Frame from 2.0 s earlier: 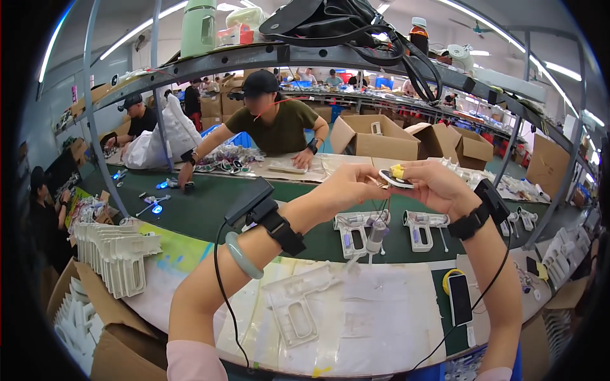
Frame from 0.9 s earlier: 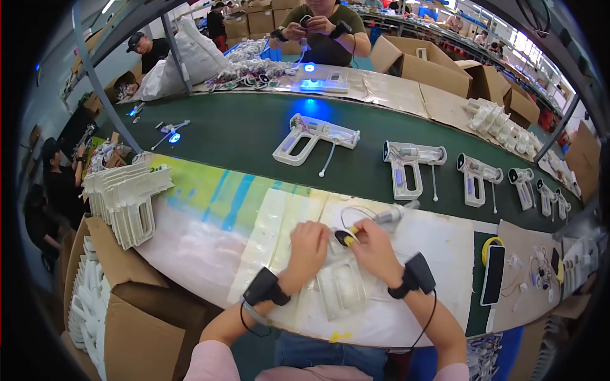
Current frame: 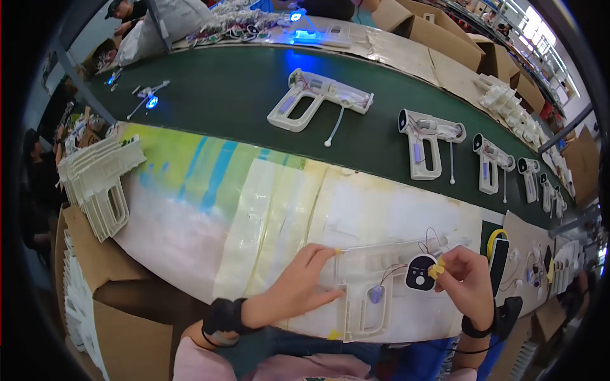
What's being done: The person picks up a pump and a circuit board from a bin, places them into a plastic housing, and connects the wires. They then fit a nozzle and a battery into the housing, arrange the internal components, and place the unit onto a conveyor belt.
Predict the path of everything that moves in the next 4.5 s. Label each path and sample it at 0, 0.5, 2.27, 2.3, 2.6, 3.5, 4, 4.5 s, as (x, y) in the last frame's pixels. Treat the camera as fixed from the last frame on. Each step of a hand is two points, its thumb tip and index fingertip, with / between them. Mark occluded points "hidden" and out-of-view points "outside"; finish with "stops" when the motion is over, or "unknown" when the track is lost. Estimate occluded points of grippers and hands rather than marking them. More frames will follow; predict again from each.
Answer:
white plastic spray gun housing: (372, 276) (337, 278) (362, 266) (362, 267) (365, 268) (362, 277) (335, 280) (335, 280)
wired pump, battery and circuit board assembly: (417, 270) (362, 277) (374, 271) (375, 271) (377, 271) (370, 275) (368, 273) (373, 255)
left hand: (344, 295)/(342, 260) (344, 291)/(343, 253) (329, 287)/(325, 243) (329, 286)/(325, 243) (333, 283)/(327, 245) (333, 306)/(336, 301) (408, 260)/(430, 251) (379, 229)/(394, 217)
right hand: (435, 274)/(440, 270) (374, 279)/(378, 275) (360, 324)/(356, 314) (359, 324)/(355, 313) (355, 327)/(355, 311) (408, 307)/(420, 297) (416, 267)/(429, 259) (395, 269)/(410, 250)

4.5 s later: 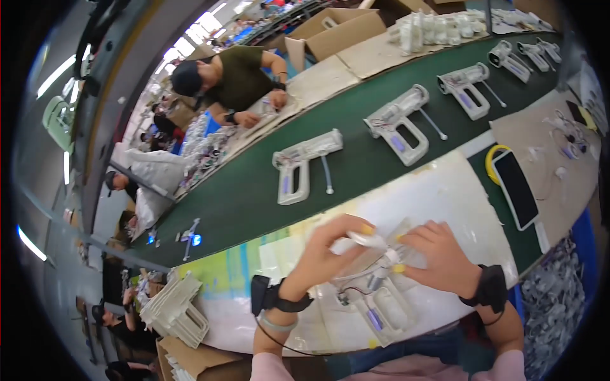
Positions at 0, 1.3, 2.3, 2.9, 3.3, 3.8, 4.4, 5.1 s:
wired pump, battery and circuit board assembly: (374, 267) (337, 278) (327, 276) (360, 273) (361, 276) (378, 276) (377, 257) (364, 260)
left hand: (363, 244)/(366, 228) (277, 257)/(278, 251) (316, 274)/(303, 262) (368, 274)/(368, 274) (376, 296)/(375, 290) (359, 264)/(358, 251) (365, 259)/(362, 251) (368, 257)/(362, 252)
right hand: (412, 264)/(412, 242) (400, 267)/(384, 252) (337, 271)/(317, 256) (388, 266)/(381, 253) (409, 264)/(401, 270) (409, 281)/(411, 270) (406, 250)/(408, 243) (394, 246)/(388, 241)

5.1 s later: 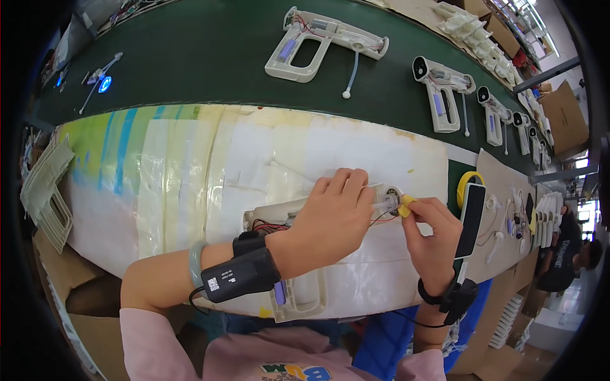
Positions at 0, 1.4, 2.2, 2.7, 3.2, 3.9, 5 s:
wired pump, battery and circuit board assembly: (353, 210) (350, 211) (290, 217) (295, 217) (294, 214) (306, 214) (292, 215)
left hand: (366, 210)/(361, 199) (356, 210)/(354, 198) (258, 186)/(246, 182) (288, 247)/(296, 231) (275, 234)/(278, 219) (304, 234)/(309, 219) (267, 229)/(267, 219)
right hand: (407, 213)/(409, 204) (404, 202)/(404, 196) (381, 187)/(376, 180) (344, 221)/(350, 201) (370, 190)/(356, 179) (354, 212)/(354, 196) (319, 268)/(332, 262)

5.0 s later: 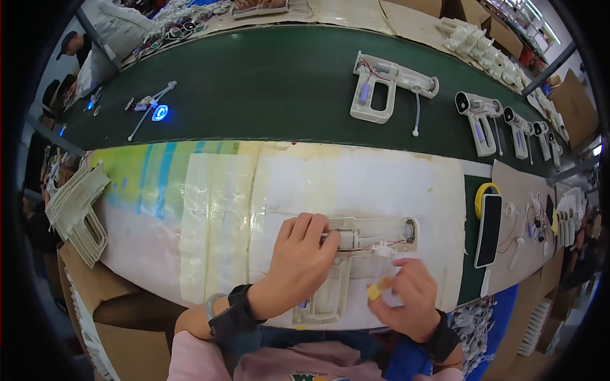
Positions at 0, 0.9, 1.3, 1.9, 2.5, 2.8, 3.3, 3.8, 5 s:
wired pump, battery and circuit board assembly: (348, 240) (350, 238) (353, 236) (345, 233) (338, 233) (335, 233) (316, 232) (324, 234) (333, 230)
left hand: (326, 253)/(328, 245) (334, 250)/(334, 230) (335, 249)/(333, 230) (327, 247)/(328, 231) (323, 245)/(324, 231) (319, 245)/(322, 232) (305, 239)/(301, 222) (302, 243)/(304, 236) (353, 223)/(353, 220)
right hand: (374, 284)/(386, 278) (403, 267)/(397, 251) (380, 262)/(395, 256) (393, 259)/(398, 244) (389, 260)/(378, 248) (392, 258)/(376, 245) (377, 265)/(373, 251) (367, 260)/(377, 245) (391, 227)/(388, 216)

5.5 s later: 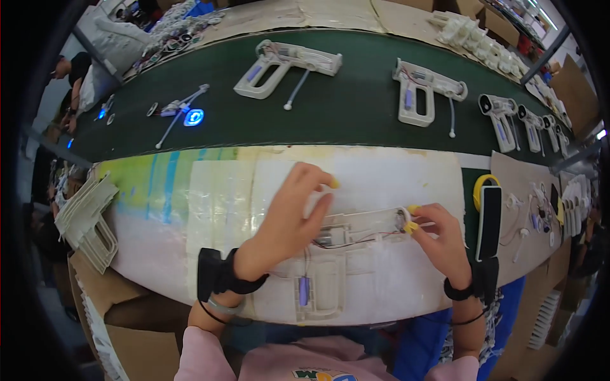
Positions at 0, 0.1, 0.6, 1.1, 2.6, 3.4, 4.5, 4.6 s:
white plastic spray gun housing: (335, 250) (335, 250) (335, 250) (330, 250) (346, 117) (343, 83) stops
wired pump, battery and circuit board assembly: (334, 235) (329, 236) (319, 236) (314, 235) (335, 101) (335, 72) (344, 71) (343, 72)
white plastic spray gun housing: hidden hidden hidden hidden hidden hidden (298, 257) (286, 261)
left hand: (332, 205)/(332, 192) (286, 207)/(285, 193) (299, 245)/(294, 240) (299, 247)/(289, 234) (245, 210)/(239, 199) (198, 190)/(189, 175) (249, 238)/(241, 237) (239, 210)/(237, 205)
right hand: (416, 227)/(413, 212) (420, 229)/(421, 211) (357, 290)/(367, 290) (333, 284)/(346, 279) (343, 143)/(358, 128) (346, 111)/(363, 91) (355, 119)/(358, 116) (353, 120)/(356, 117)

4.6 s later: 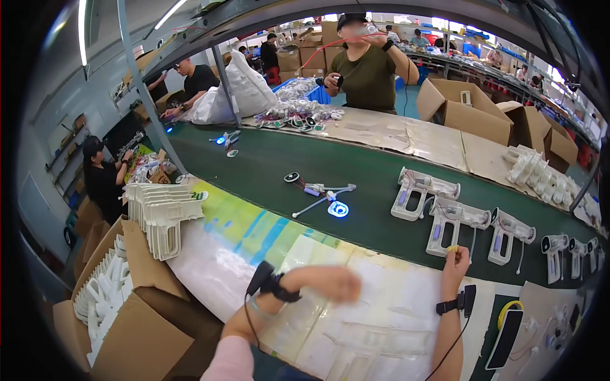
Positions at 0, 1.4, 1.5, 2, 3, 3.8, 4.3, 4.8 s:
wired pump, battery and circuit board assembly: (321, 194) (339, 217) (344, 226) (348, 234) (348, 232) (355, 230) (387, 223) (407, 234)
left hand: (351, 298)/(348, 293) (339, 220)/(340, 233) (351, 251)/(356, 258) (358, 269)/(363, 264) (349, 259)/(349, 252) (360, 236)/(363, 224) (392, 201)/(394, 192) (374, 171)/(371, 169)
right hand: (451, 252)/(453, 250) (447, 257)/(449, 257) (445, 251)/(447, 251) (447, 250)/(446, 251) (439, 245)/(436, 248) (378, 216)/(374, 224) (436, 186)/(424, 192) (446, 205)/(437, 212)

